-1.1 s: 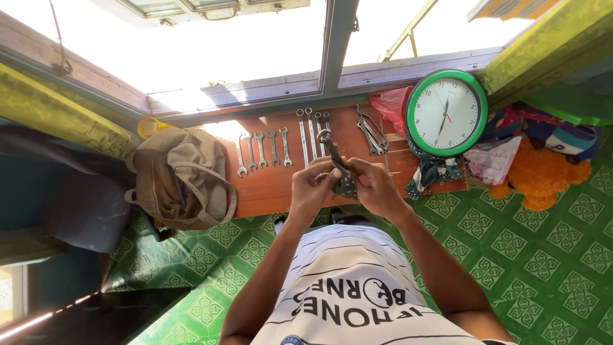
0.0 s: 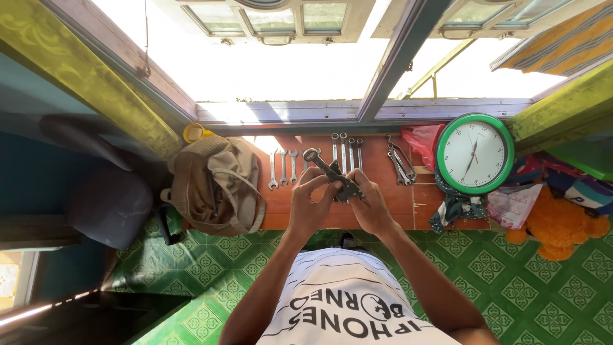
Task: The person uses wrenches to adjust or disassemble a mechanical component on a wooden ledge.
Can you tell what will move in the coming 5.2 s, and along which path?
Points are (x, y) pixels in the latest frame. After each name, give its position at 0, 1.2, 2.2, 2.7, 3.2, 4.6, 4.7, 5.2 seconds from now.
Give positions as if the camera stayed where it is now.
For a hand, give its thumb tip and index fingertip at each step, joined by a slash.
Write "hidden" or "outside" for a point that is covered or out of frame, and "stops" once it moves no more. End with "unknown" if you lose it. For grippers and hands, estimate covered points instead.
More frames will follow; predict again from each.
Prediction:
metal ring wrench: (334, 174) (297, 182) (301, 183) (322, 175) (350, 152) (346, 144) (338, 148) (331, 148)
dark green polka-dot cloth: (345, 187) (300, 195) (295, 186) (315, 164) (345, 138) (345, 133) (328, 121) (321, 122)
left hand: (339, 184)/(339, 177) (294, 187)/(300, 179) (296, 180)/(301, 175) (312, 155)/(313, 147) (336, 136)/(336, 129) (343, 141)/(344, 133) (329, 128)/(330, 120) (319, 128)/(322, 121)
right hand: (344, 189)/(345, 186) (301, 200)/(305, 201) (308, 197)/(309, 203) (325, 189)/(324, 199) (356, 166)/(351, 176) (349, 160)/(347, 174) (344, 164)/(341, 175) (338, 165)/(335, 180)

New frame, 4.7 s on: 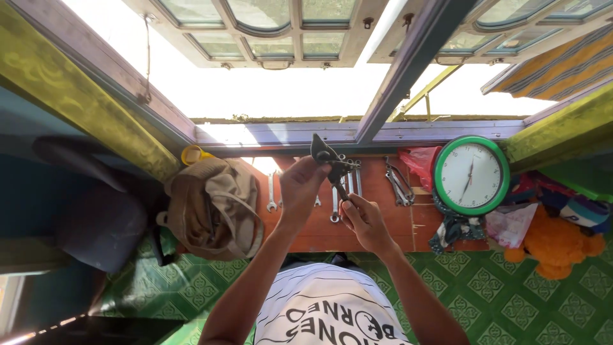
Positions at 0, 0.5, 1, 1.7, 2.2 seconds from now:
metal ring wrench: (338, 185) (332, 185) (333, 188) (363, 205) (362, 205)
dark green polka-dot cloth: (329, 160) (321, 160) (326, 165) (359, 189) (351, 193)
left hand: (330, 167)/(331, 159) (320, 167)/(322, 159) (321, 167)/(320, 152) (351, 189)/(345, 166) (343, 184)/(349, 176)
right hand: (345, 202)/(341, 213) (339, 203)/(335, 217) (338, 206)/(334, 220) (372, 220)/(373, 236) (369, 217)/(375, 225)

